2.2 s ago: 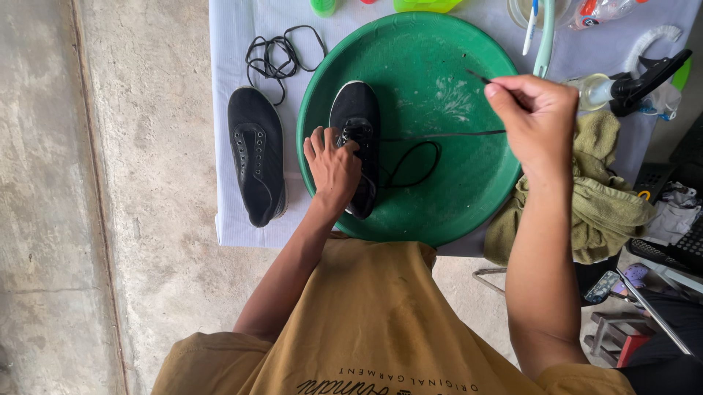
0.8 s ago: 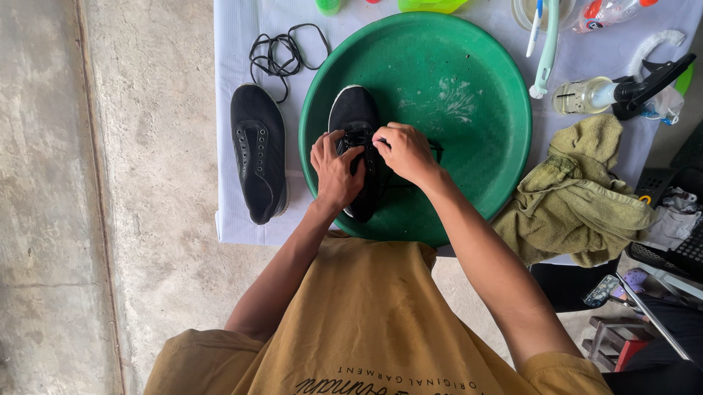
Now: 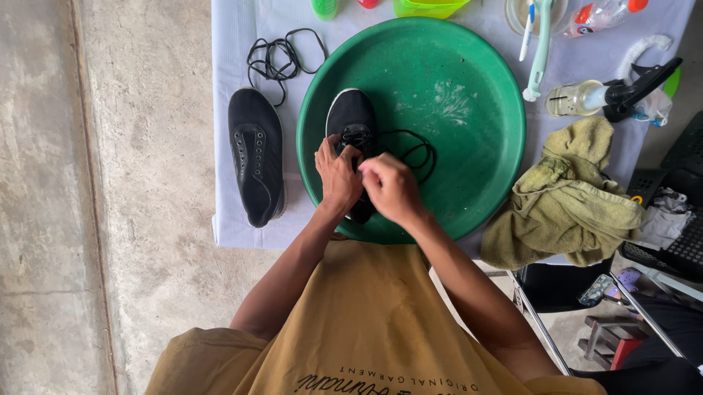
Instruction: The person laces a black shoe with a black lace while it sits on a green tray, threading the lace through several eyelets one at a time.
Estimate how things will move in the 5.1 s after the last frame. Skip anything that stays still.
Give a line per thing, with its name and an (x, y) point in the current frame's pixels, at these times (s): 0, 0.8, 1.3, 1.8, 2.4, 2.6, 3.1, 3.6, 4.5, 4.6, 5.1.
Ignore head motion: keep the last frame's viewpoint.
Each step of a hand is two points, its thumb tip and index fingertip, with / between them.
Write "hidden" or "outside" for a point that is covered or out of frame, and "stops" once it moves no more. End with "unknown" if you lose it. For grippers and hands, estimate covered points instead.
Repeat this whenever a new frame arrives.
black canvas shoe: (354, 151) (362, 155) (365, 164) (368, 164) (366, 158) (367, 158) (359, 150) (362, 156) (373, 160) stops
black shoelace: (409, 148) (411, 148) (413, 155) (397, 192) (417, 196) (420, 176) (420, 178) (418, 171) (410, 163) (418, 173) (424, 159)
left hand: (361, 164)/(358, 155) (365, 182)/(364, 176) (377, 171)/(382, 157) (378, 166)/(380, 157) (386, 165)/(377, 143) (372, 181)/(360, 139) (344, 168)/(340, 148) (351, 174)/(341, 147) (387, 178)/(371, 142) (374, 178)/(359, 151) (359, 179)/(354, 166)
right hand: (366, 171)/(363, 168) (375, 151)/(374, 166) (376, 162)/(378, 176) (408, 226)/(421, 248) (546, 266)/(542, 292) (541, 228)/(541, 238) (363, 161)/(372, 152) (370, 159)/(374, 165) (423, 155)/(427, 154) (458, 140)/(469, 134) (371, 205)/(376, 204)

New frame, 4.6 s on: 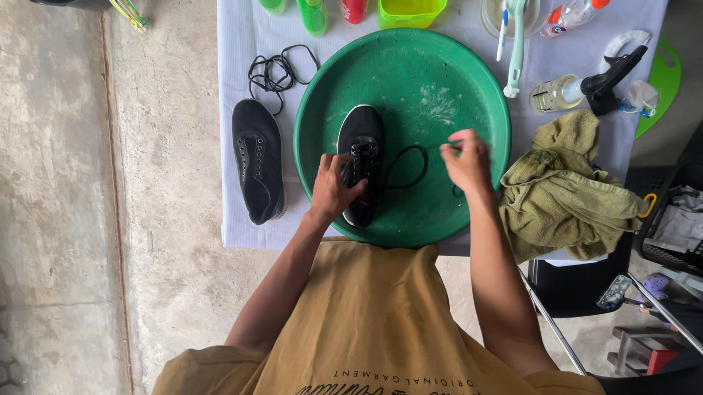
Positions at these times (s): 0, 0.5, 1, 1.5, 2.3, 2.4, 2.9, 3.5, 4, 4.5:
black shoelace: (406, 176) (412, 162) (411, 160) (390, 164) (355, 149) (355, 149) (335, 141) (328, 138) (331, 143) (349, 159)
left hand: (364, 181)/(349, 155) (349, 182)/(345, 170) (346, 180)/(341, 171) (353, 184)/(343, 169) (353, 170)/(345, 155) (354, 169)/(346, 154) (353, 168)/(346, 153) (353, 166)/(347, 154) (354, 166)/(345, 157) (349, 163)/(345, 147)
right hand: (443, 143)/(454, 137) (363, 207)/(368, 206) (363, 211)/(372, 210) (450, 173)/(443, 155) (464, 120)/(450, 124) (400, 146)/(399, 133) (372, 155)/(372, 145) (357, 145)/(354, 138) (350, 146)/(350, 143) (361, 151)/(354, 146)

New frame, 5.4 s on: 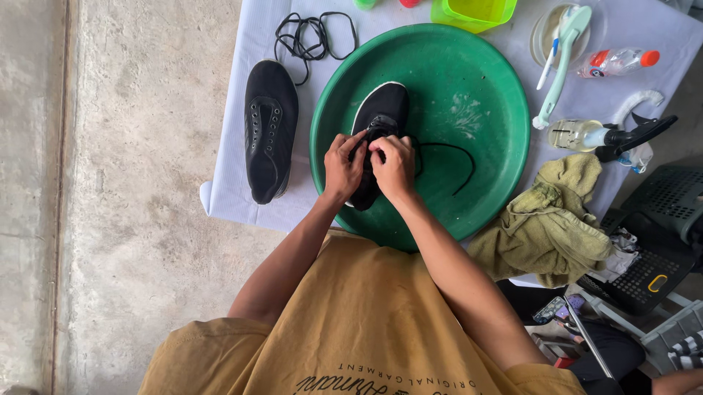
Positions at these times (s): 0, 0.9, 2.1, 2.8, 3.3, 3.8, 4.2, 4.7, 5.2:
black shoelace: (423, 148) (426, 149) (433, 153) (438, 158) (471, 251) (406, 200) (434, 188) (433, 179) (415, 187)
left hand: (363, 144)/(365, 131) (362, 144)/(362, 131) (361, 146)/(361, 134) (355, 144)/(356, 131) (351, 138)/(351, 127) (354, 142)/(355, 128) (356, 146)/(355, 134) (353, 147)/(350, 138) (359, 142)/(356, 136)
right hand: (371, 152)/(371, 146) (364, 152)/(370, 141) (371, 145)/(375, 142) (365, 165)/(368, 168) (440, 319)/(434, 316) (602, 392)/outside (451, 206)/(458, 197) (365, 150)/(374, 150) (391, 178)/(398, 187)

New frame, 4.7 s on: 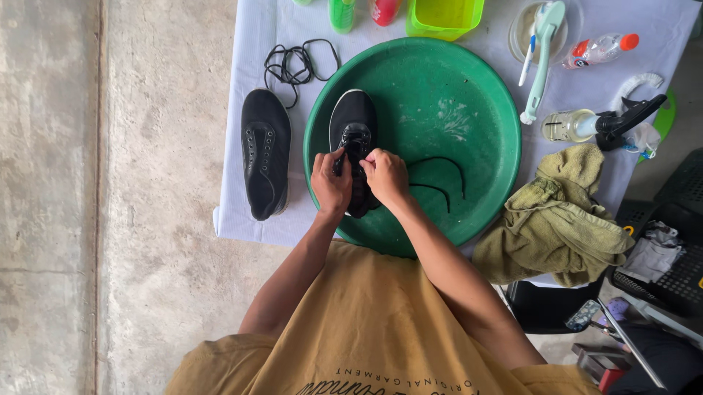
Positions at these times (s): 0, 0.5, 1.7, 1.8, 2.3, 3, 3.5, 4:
black canvas shoe: (354, 151) (362, 151) (375, 142) (375, 142) (370, 150) stops
black shoelace: (415, 176) (387, 180) (440, 168) (431, 165) (381, 163) (376, 172) stops
left hand: (345, 157)/(341, 149) (350, 152)/(347, 147) (412, 209)/(405, 207) (394, 184)/(388, 180) (364, 164)/(359, 156) (364, 167)/(360, 157) (363, 164)/(354, 154) (361, 160)/(357, 151)
right hand: (359, 160)/(368, 159) (383, 182)/(392, 191) (571, 174)/(558, 187) (532, 158)/(529, 154) (381, 141)/(381, 140) (367, 143)/(362, 146) (361, 151)/(360, 148) (370, 166)/(372, 161)

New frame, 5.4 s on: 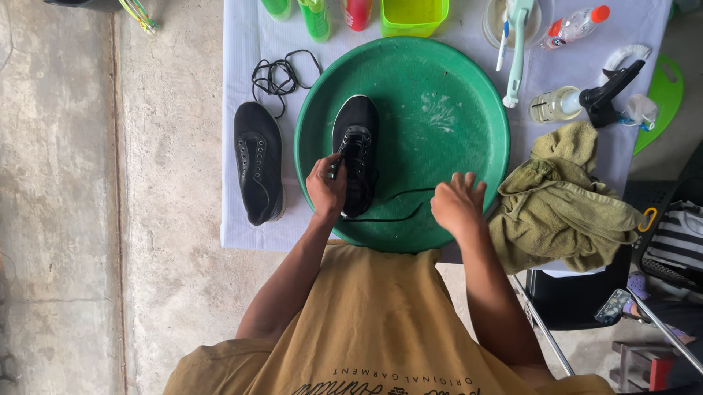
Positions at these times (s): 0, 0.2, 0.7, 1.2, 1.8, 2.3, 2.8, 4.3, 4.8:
black shoelace: (395, 197) (380, 190) (393, 185) (369, 194) (379, 165) (406, 145) (415, 154) (392, 164) (398, 157)
right hand: (422, 200)/(429, 200) (386, 182)/(384, 175) (349, 177)/(352, 176) (375, 199)/(376, 199) (414, 169)/(409, 179) (600, 149)/(589, 160) (577, 137)/(571, 134) (359, 156)/(364, 150) (363, 173)/(360, 171)

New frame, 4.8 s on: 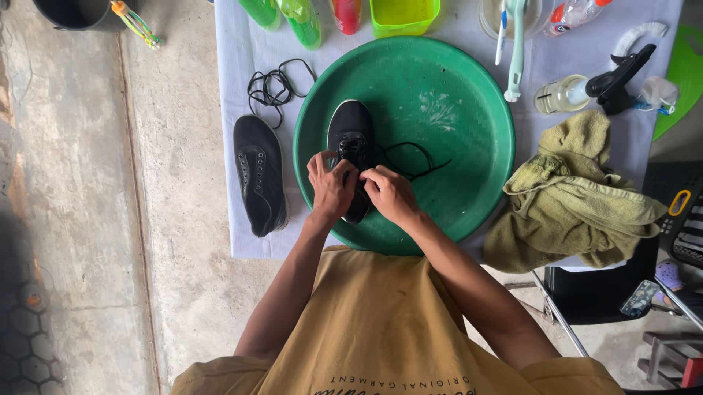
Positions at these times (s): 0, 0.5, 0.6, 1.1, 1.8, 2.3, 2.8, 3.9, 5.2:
black canvas shoe: (351, 159) (362, 157) (361, 158) (366, 167) (366, 161) (365, 160) (355, 161) stops
black shoelace: (401, 162) (406, 171) (406, 172) (404, 178) (376, 196) (377, 199) (386, 195) (378, 179) (381, 174)
left hand: (355, 173)/(354, 168) (369, 207)/(369, 202) (359, 205)/(368, 202) (371, 177)/(380, 169) (371, 169)/(383, 160) (370, 169)/(375, 151) (353, 175)/(341, 149) (344, 184)/(341, 175) (343, 180)/(339, 166)
right hand: (366, 180)/(363, 178) (367, 166)/(363, 181) (368, 167)/(364, 179) (372, 177)/(373, 188) (300, 284)/(312, 290) (302, 307)/(324, 311) (440, 240)/(424, 250) (414, 123)/(410, 118) (354, 168)/(352, 165)

